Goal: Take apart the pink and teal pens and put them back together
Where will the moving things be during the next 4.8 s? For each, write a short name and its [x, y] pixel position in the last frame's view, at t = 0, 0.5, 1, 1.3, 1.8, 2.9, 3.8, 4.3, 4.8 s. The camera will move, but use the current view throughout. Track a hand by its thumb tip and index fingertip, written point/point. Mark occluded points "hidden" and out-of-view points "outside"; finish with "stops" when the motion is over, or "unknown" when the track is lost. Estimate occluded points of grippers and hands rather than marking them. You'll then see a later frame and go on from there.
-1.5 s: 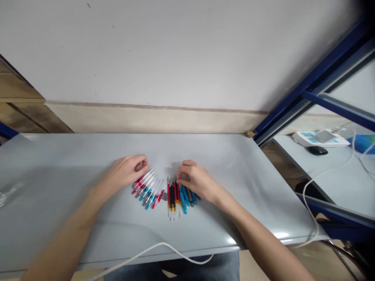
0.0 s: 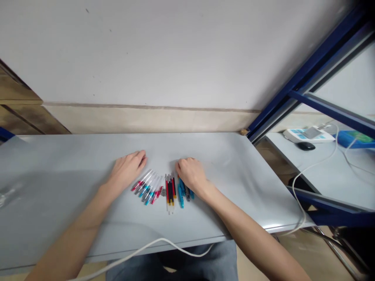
red ink refill: [181, 167] [184, 161] [186, 155] [183, 149] [176, 150] [167, 160] stops
left hand: [145, 159]/[143, 163] [146, 159]/[145, 161] [151, 154]/[154, 154] [156, 157]/[164, 157] [164, 158]/[168, 159] [165, 161]/[168, 161] [164, 161]/[164, 165] stops
right hand: [181, 164]/[181, 172] [181, 160]/[180, 165] [182, 145]/[183, 157] [186, 138]/[184, 148] [182, 142]/[178, 149] [168, 155]/[172, 160] [165, 197]/[167, 192] [164, 178]/[167, 174] [183, 146]/[181, 148]

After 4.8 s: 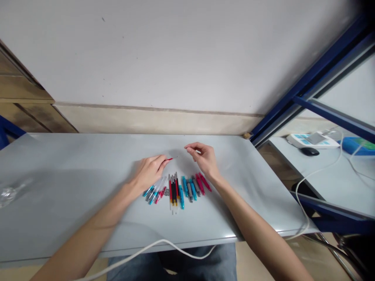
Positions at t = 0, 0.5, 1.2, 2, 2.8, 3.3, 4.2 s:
clear pen barrel with pink clip: [164, 162] [164, 161] [155, 167] [154, 167] [150, 164] [152, 164] [166, 162]
pink pen grip section: [206, 183] [206, 183] [206, 183] [204, 173] [179, 156] [179, 157] [181, 161]
left hand: [167, 161]/[167, 165] [167, 161]/[167, 165] [174, 168]/[170, 171] [171, 165]/[172, 167] [167, 161]/[170, 161] stops
right hand: [188, 148]/[185, 149] [182, 154]/[181, 155] [173, 164]/[174, 170] [207, 175]/[207, 178] [184, 154]/[181, 154] [183, 154]/[182, 159] [178, 161]/[177, 164]

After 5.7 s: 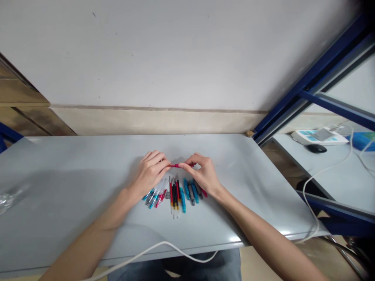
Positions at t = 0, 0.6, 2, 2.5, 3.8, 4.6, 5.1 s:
clear pen barrel with pink clip: hidden hidden [146, 184] [146, 179] [167, 167] [164, 165] [163, 163]
ink refill: [179, 191] [179, 191] [180, 182] hidden [174, 162] [170, 161] [169, 159]
left hand: [171, 165]/[170, 167] [173, 165]/[171, 165] [154, 171]/[149, 174] [155, 166]/[150, 171] [170, 167]/[174, 166] [164, 163]/[166, 169] [163, 162]/[166, 167]
right hand: [179, 164]/[183, 168] [180, 163]/[182, 166] [181, 168]/[184, 174] [184, 167]/[183, 173] [174, 162]/[173, 166] [164, 199]/[168, 189] [176, 171]/[178, 166]

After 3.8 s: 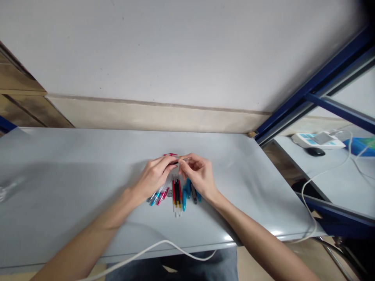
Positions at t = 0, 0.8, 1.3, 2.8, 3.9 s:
clear pen barrel with pink clip: [171, 164] [167, 162] [165, 160] [155, 164] [152, 163]
ink refill: [178, 160] [173, 159] [171, 157] hidden hidden
pink pen grip section: [206, 189] [206, 189] [206, 189] [206, 189] [186, 158]
left hand: [174, 164]/[178, 163] [167, 160]/[169, 167] [166, 159]/[168, 164] [174, 165]/[179, 164] [171, 163]/[176, 163]
right hand: [180, 160]/[177, 164] [166, 196]/[170, 187] [181, 169]/[183, 163] [206, 185]/[207, 182] [191, 150]/[187, 156]

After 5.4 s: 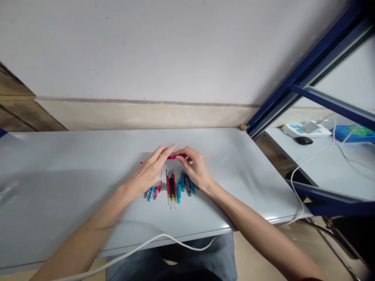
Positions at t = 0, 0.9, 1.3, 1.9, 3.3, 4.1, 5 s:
clear pen barrel with pink clip: [157, 160] [164, 160] [165, 158] [166, 156] stops
pink pen grip section: [178, 156] [177, 157] [176, 157] [176, 154] [189, 159] stops
clear pen barrel with gray clip: hidden hidden hidden hidden [142, 179] [144, 171] [180, 140]
left hand: [160, 162]/[176, 146] [169, 159]/[171, 157] [168, 159]/[172, 156] [167, 157]/[170, 155] [145, 161]/[145, 164] [143, 167]/[153, 159] [154, 150]/[156, 148]
right hand: [178, 154]/[174, 159] [175, 156]/[174, 156] [179, 152]/[179, 164] [180, 151]/[180, 155] [204, 137]/[199, 143] [174, 172]/[178, 176] [173, 165]/[175, 169]

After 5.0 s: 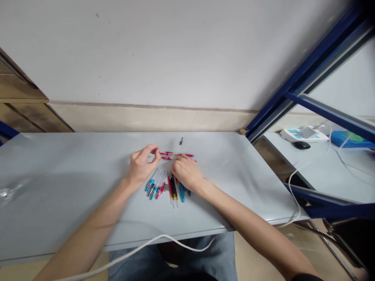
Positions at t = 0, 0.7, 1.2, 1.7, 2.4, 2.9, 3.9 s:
clear pen barrel with gray clip: [181, 142] [194, 142] [200, 142] [166, 153] [165, 159] [163, 161] [161, 156]
ink refill: [177, 187] [174, 180] [174, 180] [174, 180] [175, 180] [175, 184] [177, 176]
left hand: [157, 151]/[159, 149] [159, 153]/[163, 149] [163, 155]/[170, 152] [168, 153]/[172, 150] [170, 153]/[171, 158] [171, 154]/[171, 146] [165, 151]/[166, 148]
right hand: [175, 166]/[176, 170] [206, 139]/[192, 132] [203, 142]/[197, 141] [165, 156]/[162, 154] [176, 168]/[179, 173] [174, 165]/[174, 169] [177, 166]/[180, 172]

